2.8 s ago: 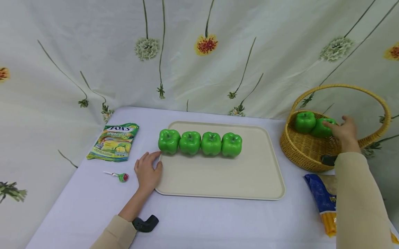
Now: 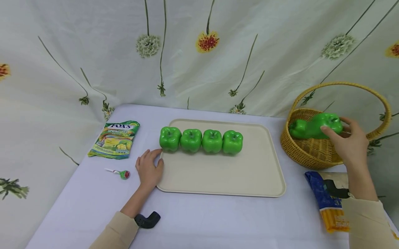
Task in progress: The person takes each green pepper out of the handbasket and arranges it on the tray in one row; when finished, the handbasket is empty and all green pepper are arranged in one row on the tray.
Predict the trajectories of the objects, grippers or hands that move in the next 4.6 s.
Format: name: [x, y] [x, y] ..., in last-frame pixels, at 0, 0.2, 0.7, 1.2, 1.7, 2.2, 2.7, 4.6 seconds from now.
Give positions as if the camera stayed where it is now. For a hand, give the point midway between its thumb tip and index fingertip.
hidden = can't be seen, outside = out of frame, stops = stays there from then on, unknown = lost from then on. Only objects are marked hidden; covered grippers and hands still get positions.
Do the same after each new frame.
green bell pepper: [324, 126] [305, 129] [266, 132] [257, 139] [253, 143] stops
right hand: [324, 121] [305, 125] [263, 127] [252, 135] [248, 141] [255, 134] [293, 118] [294, 125]

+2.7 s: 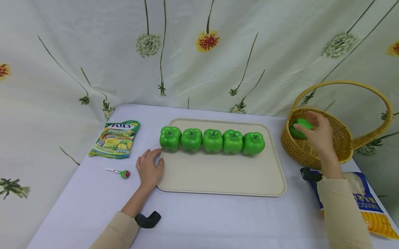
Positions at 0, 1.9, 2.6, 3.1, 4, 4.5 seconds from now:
green bell pepper: [302, 129] [302, 128] [300, 127] [301, 128] [317, 125] [300, 132]
right hand: [293, 117] [295, 124] [292, 127] [296, 126] [314, 125] [298, 132]

